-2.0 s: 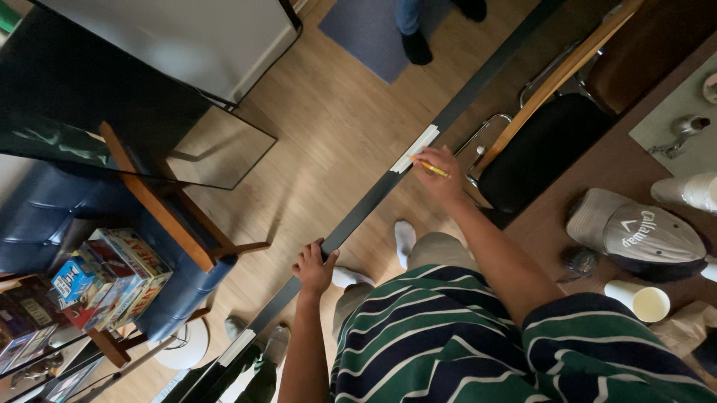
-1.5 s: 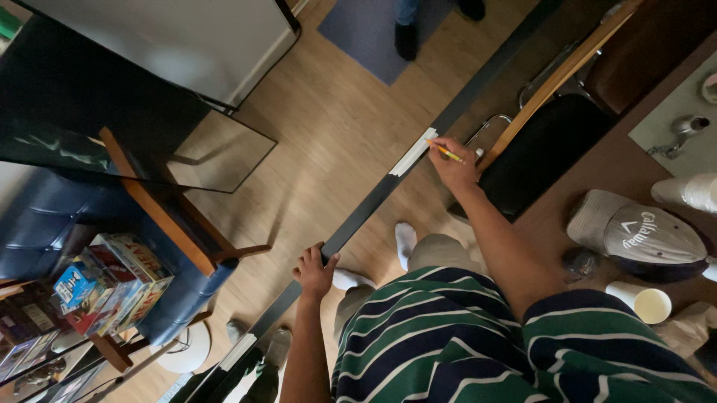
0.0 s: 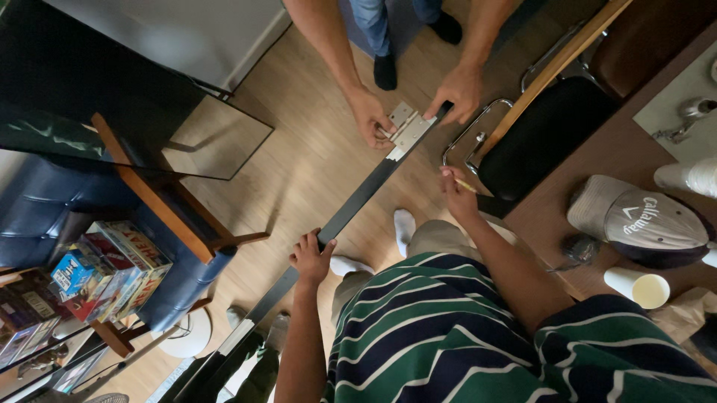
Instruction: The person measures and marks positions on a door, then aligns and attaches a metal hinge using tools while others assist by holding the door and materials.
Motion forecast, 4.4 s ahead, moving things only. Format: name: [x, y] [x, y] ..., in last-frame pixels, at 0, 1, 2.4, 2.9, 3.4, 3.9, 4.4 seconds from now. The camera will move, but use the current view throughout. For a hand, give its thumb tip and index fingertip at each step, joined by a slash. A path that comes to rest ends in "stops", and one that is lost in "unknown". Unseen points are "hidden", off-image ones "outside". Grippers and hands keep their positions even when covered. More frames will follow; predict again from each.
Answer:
yellow pencil: [464, 185] [428, 161] [504, 138] [499, 130] [499, 129] [494, 128] [480, 115]
metal hinge: [404, 125] [404, 125] [404, 125] [404, 125] [404, 125] [442, 135] [442, 137]
left hand: [336, 243]/[318, 230] [338, 236]/[322, 232] [425, 176]/[441, 150] [428, 178]/[442, 149] [430, 177]/[442, 150] [428, 179]/[443, 149] [428, 182]/[443, 152]
right hand: [446, 172]/[440, 174] [408, 151]/[419, 153] [486, 135]/[485, 129] [483, 131]/[483, 125] [479, 128]/[480, 122] [476, 128]/[474, 124] [464, 134]/[464, 113]

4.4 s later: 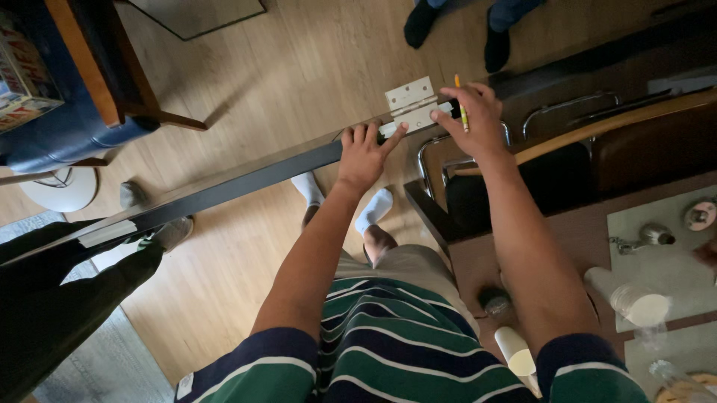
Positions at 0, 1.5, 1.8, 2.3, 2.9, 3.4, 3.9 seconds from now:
yellow pencil: [462, 104] [532, 120] [497, 122] [416, 143] [528, 228] [530, 265] [525, 249]
metal hinge: [412, 106] [495, 107] [465, 116] [446, 156] [532, 243] [508, 271] [500, 262]
left hand: [375, 150]/[405, 125] [379, 149]/[375, 109] [380, 151]/[378, 115] [357, 141]/[360, 113] [356, 139]/[357, 110] [349, 170]/[314, 145] [324, 168]/[301, 150]
right hand: [435, 118]/[446, 92] [505, 105]/[506, 98] [466, 114]/[474, 105] [395, 141]/[397, 128] [509, 234]/[511, 212] [513, 269]/[519, 255] [508, 257]/[513, 239]

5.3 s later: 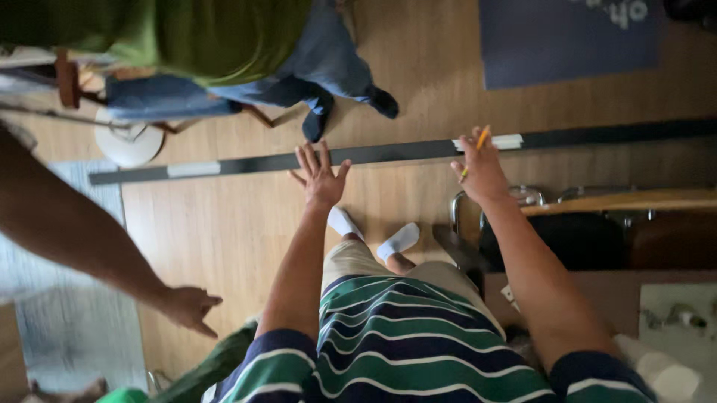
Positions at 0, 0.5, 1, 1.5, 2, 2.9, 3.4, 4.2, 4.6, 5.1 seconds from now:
yellow pencil: [475, 152] [467, 146] [466, 143] [468, 143] [470, 138] [541, 136] [541, 136] [540, 128] [538, 142] [411, 177]
left hand: [348, 164]/[320, 145] [347, 162]/[318, 144] [346, 164]/[318, 152] [347, 164]/[319, 152] [346, 164]/[316, 151] [347, 166]/[318, 154] [347, 168]/[318, 156] [345, 167]/[316, 153] [349, 173]/[322, 158] [336, 180]/[311, 166]
right hand: [452, 166]/[464, 139] [451, 164]/[461, 130] [450, 165]/[462, 128] [452, 165]/[463, 128] [453, 161]/[466, 122] [531, 159]/[529, 121] [531, 164]/[529, 123] [522, 153]/[526, 119] [518, 161]/[525, 128] [399, 186]/[402, 162]

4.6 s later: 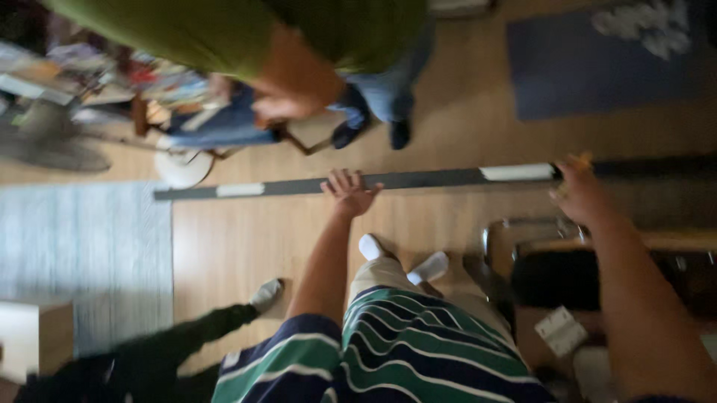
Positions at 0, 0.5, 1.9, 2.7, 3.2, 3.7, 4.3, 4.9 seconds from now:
yellow pencil: [572, 176] [443, 196] [433, 180] [433, 174] [428, 179] [431, 178] [341, 192] [351, 196]
left hand: [381, 186]/[356, 170] [369, 191]/[345, 175] [226, 215]/[203, 188] [251, 209]/[223, 188] [253, 210]/[225, 191] [257, 206]/[226, 192] [247, 222]/[225, 199] [217, 220]/[211, 211]
right hand: [550, 193]/[559, 162] [429, 203]/[435, 181] [412, 198]/[422, 161] [416, 195]/[424, 159] [412, 198]/[422, 164] [412, 196]/[421, 161] [334, 207]/[332, 179] [342, 214]/[340, 182]

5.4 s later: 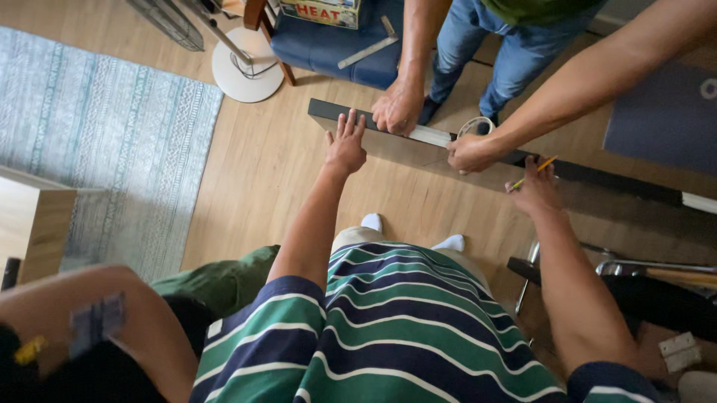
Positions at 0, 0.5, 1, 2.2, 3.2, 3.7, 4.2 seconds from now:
yellow pencil: [533, 172] [528, 175] [528, 176] [530, 179] [540, 179] [507, 170] [542, 182]
left hand: [359, 154]/[362, 117] [354, 151]/[363, 117] [355, 149]/[364, 116] [364, 151]/[366, 116] [426, 174]/[450, 146] [449, 185]/[475, 149] [444, 167]/[461, 129]
right hand: [505, 185]/[532, 155] [502, 188]/[528, 158] [503, 188]/[529, 158] [502, 189]/[530, 159] [518, 196]/[538, 163] [495, 186]/[506, 154] [526, 195]/[535, 163]

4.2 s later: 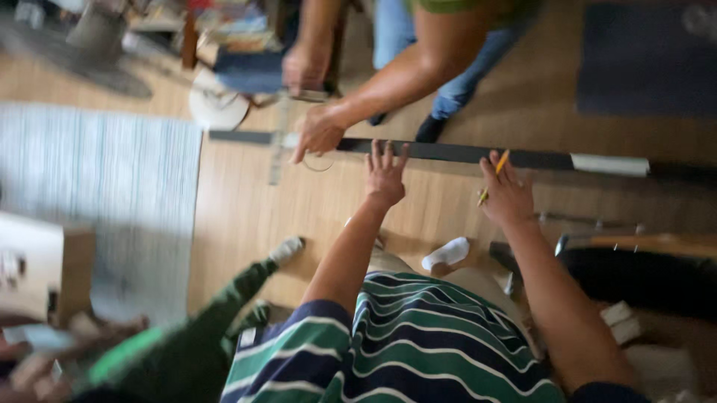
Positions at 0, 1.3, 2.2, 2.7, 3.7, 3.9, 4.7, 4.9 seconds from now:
yellow pencil: [494, 177] [494, 148] [310, 114] [320, 123] [307, 129] [304, 141] [317, 127] [364, 147]
left hand: [396, 183]/[403, 144] [282, 143]/[241, 124] [302, 140]/[283, 116] [304, 139]/[281, 112] [307, 143]/[284, 114] [311, 142]/[284, 116] [305, 149]/[285, 120] [302, 151]/[280, 122]
right hand: [483, 193]/[483, 160] [469, 166]/[473, 128] [289, 120]/[290, 113] [303, 125]/[307, 121] [291, 133]/[294, 130] [288, 146]/[291, 143] [294, 130]/[299, 128] [337, 129]/[340, 126]

